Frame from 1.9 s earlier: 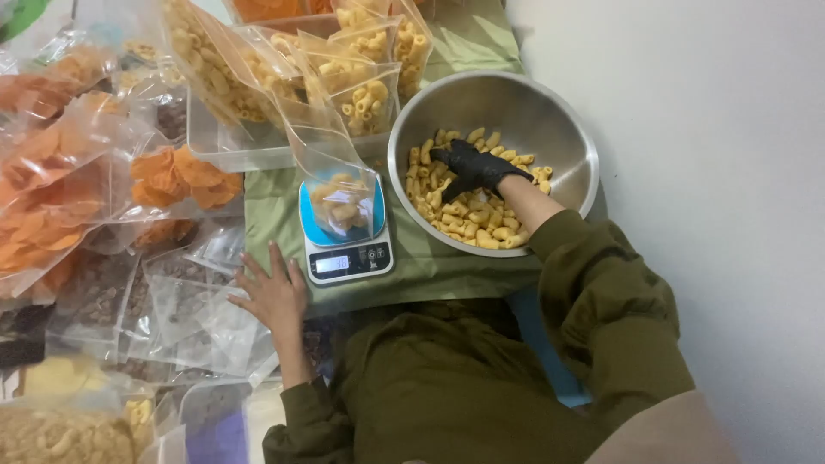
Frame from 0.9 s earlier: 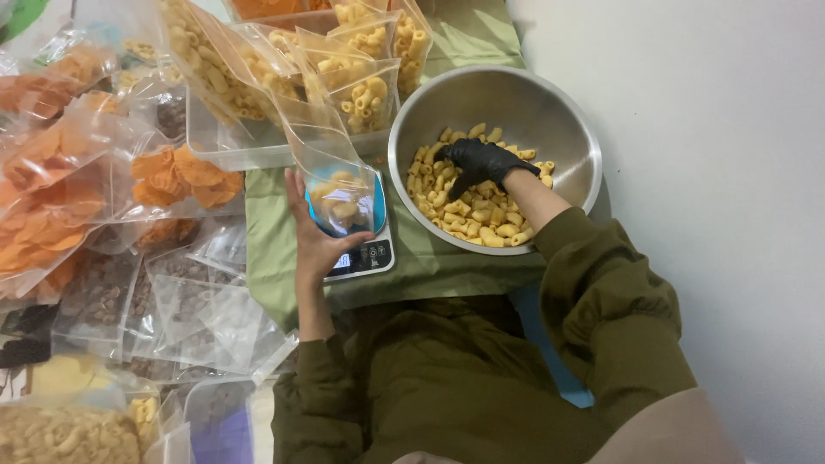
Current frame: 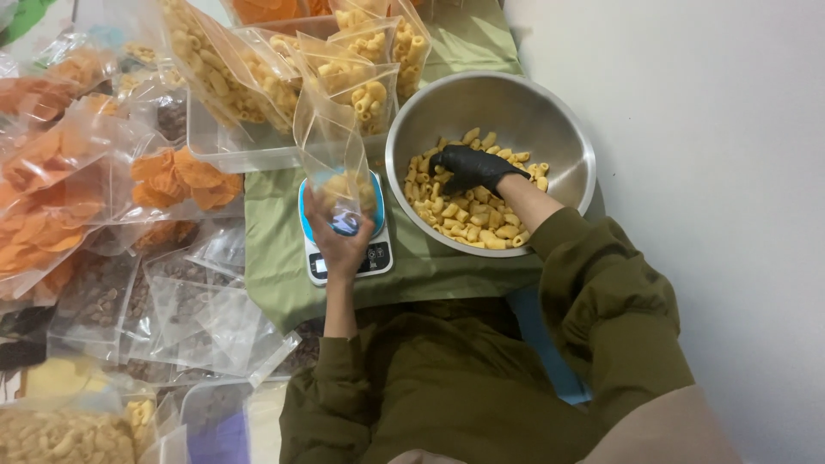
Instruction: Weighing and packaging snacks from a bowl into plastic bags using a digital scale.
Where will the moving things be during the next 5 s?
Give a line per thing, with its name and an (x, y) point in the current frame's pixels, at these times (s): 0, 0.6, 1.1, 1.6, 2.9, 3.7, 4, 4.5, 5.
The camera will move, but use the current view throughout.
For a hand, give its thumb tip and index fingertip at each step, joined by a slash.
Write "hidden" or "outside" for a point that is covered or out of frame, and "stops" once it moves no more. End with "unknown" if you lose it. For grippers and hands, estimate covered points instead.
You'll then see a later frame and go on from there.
clear plastic zip bag of yellow snacks: (335, 161) (338, 164) (372, 164) (369, 164) (368, 171) (368, 165) (304, 175) (303, 179) (313, 183)
handful of yellow tube snacks: hidden hidden (459, 93) (444, 99) (428, 150) hidden hidden hidden hidden
left hand: (368, 218)/(304, 184) (370, 209)/(312, 186) (358, 213)/(350, 190) (359, 215)/(343, 190) (361, 220)/(342, 193) (362, 216)/(333, 196) (340, 215)/(283, 221) (357, 229)/(277, 226) (247, 248)/(245, 242)
right hand: (443, 197)/(428, 172) (445, 181)/(435, 159) (441, 106)/(432, 79) (416, 105)/(423, 81) (410, 136)/(406, 118) (417, 128)/(407, 96) (432, 119)/(424, 107) (433, 191)/(426, 164) (434, 205)/(416, 160)

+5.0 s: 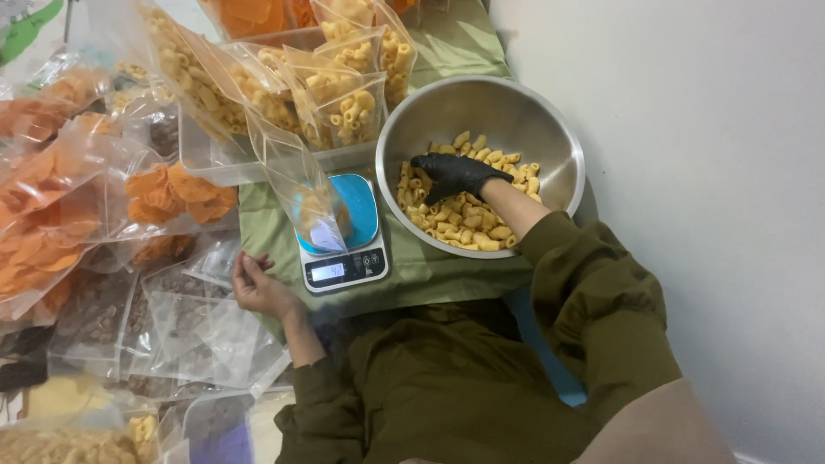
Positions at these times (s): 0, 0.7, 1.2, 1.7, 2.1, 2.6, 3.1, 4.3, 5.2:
clear plastic zip bag of yellow snacks: (307, 191) (307, 191) (307, 191) (307, 191) (321, 177) (372, 166) (373, 164) (356, 173) (358, 184)
left hand: (245, 258)/(242, 252) (242, 265)/(250, 255) (256, 263)/(248, 253) (333, 251)/(232, 166) (358, 244)/(270, 147) (381, 222)/(315, 138) (379, 216)/(338, 151) (370, 231)/(321, 164) (376, 245)/(335, 185)
right hand: (429, 208)/(410, 164) (428, 211)/(411, 168) (402, 213)/(396, 162) (413, 224)/(397, 181) (405, 205)/(392, 158) (392, 208)/(395, 149) (409, 231)/(415, 197) (424, 225)/(407, 194) (432, 220)/(416, 197)

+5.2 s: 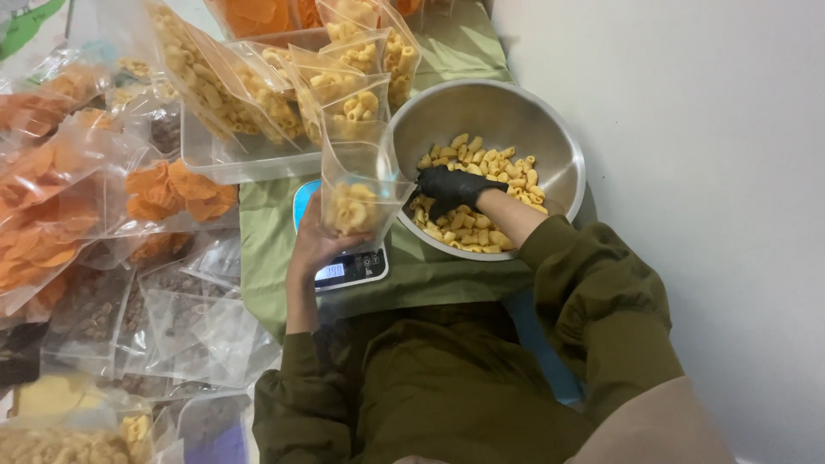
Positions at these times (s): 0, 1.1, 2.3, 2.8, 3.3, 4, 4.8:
clear plastic zip bag of yellow snacks: (360, 183) (382, 185) (385, 169) (386, 164) (381, 168) (351, 174) (377, 170)
handful of yellow tube snacks: hidden hidden hidden (444, 85) (410, 123) hidden hidden
left hand: (378, 244)/(338, 184) (369, 244)/(339, 177) (378, 254)/(341, 174) (380, 245)/(345, 172) (365, 234)/(339, 175) (360, 232)/(315, 191) (363, 234)/(336, 182)
right hand: (433, 220)/(417, 197) (428, 225)/(432, 186) (435, 201)/(431, 171) (430, 104)/(420, 92) (437, 128)/(418, 117) (479, 182)/(482, 139) (444, 186)/(447, 180)

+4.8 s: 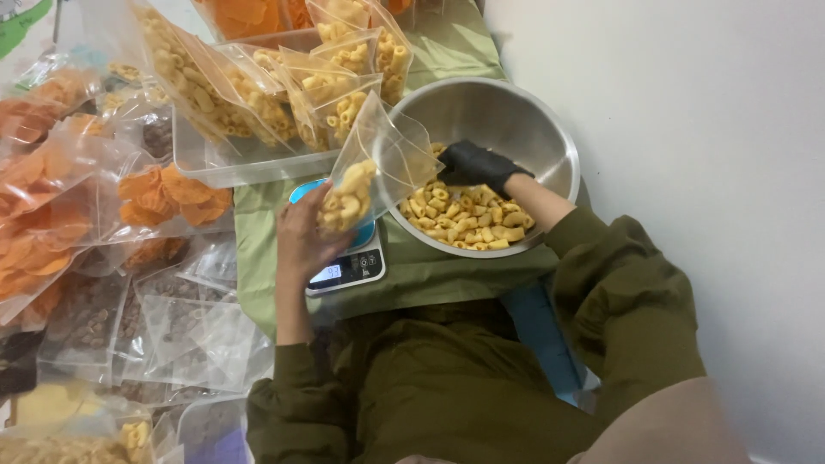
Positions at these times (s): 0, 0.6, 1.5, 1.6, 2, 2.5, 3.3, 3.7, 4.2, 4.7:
handful of yellow tube snacks: hidden hidden hidden hidden hidden hidden (432, 105) (417, 112) (421, 124) hidden
right hand: (438, 185)/(441, 178) (428, 101)/(425, 95) (479, 161)/(480, 162) (476, 177)/(476, 177) (454, 208)/(449, 199) (424, 224)/(413, 180) (424, 131)/(415, 115) (402, 133)/(395, 108) (424, 139)/(400, 104) (417, 131)/(404, 103)

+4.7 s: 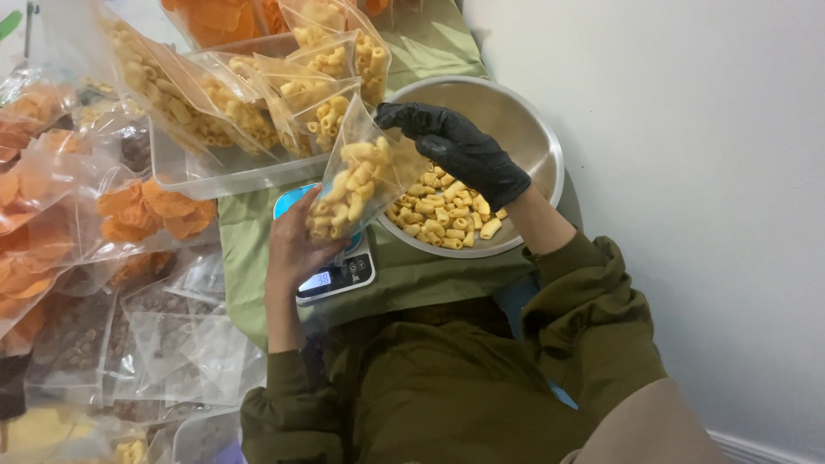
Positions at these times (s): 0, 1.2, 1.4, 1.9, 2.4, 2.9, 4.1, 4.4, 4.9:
clear plastic zip bag of yellow snacks: (360, 170) (270, 201) stops
handful of yellow tube snacks: hidden hidden hidden hidden hidden (420, 204) (277, 140) hidden hidden
left hand: (353, 243)/(320, 186) (263, 269)/(196, 252) (275, 261)/(222, 242) (273, 256)/(257, 241) (269, 257)/(266, 242) (271, 259)/(268, 246) (273, 261)/(273, 250) stops
right hand: (397, 135)/(383, 107) (418, 194)/(414, 174) (427, 184)/(425, 173) (427, 188)/(426, 179) (405, 242)/(370, 185) (420, 218)/(409, 202) (255, 170)/(237, 139) (240, 162)/(215, 144) (271, 155)/(213, 163)

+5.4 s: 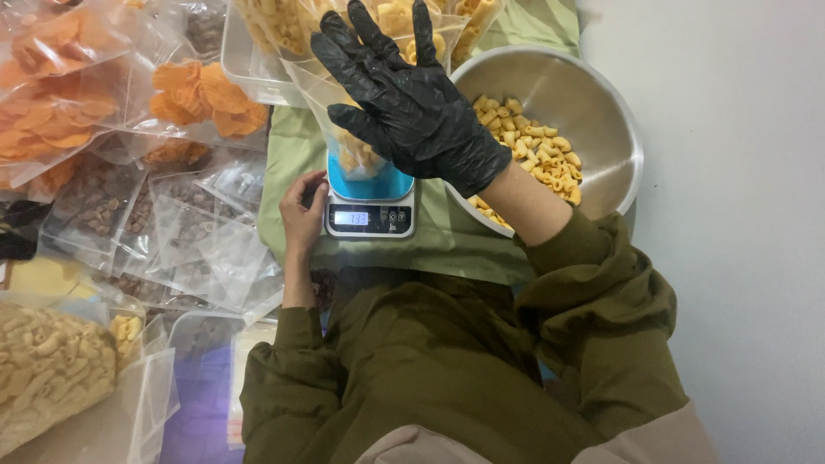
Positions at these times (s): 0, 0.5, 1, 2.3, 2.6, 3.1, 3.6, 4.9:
handful of yellow tube snacks: hidden hidden hidden hidden hidden (474, 35) (359, 81) hidden
left hand: (322, 185)/(325, 173) (324, 186)/(325, 175) (326, 182)/(323, 171) (326, 183)/(325, 169) (325, 183)/(324, 170) (323, 184)/(325, 173) (324, 185)/(326, 174) (323, 177)/(311, 159)
right hand: (333, 110)/(318, 40) (523, 42)/(491, 22) (516, 125)/(521, 112) (501, 161)/(503, 143) (501, 150)/(506, 130) (476, 65)/(473, 13) (383, 62)/(370, 20) (494, 142)/(498, 123)

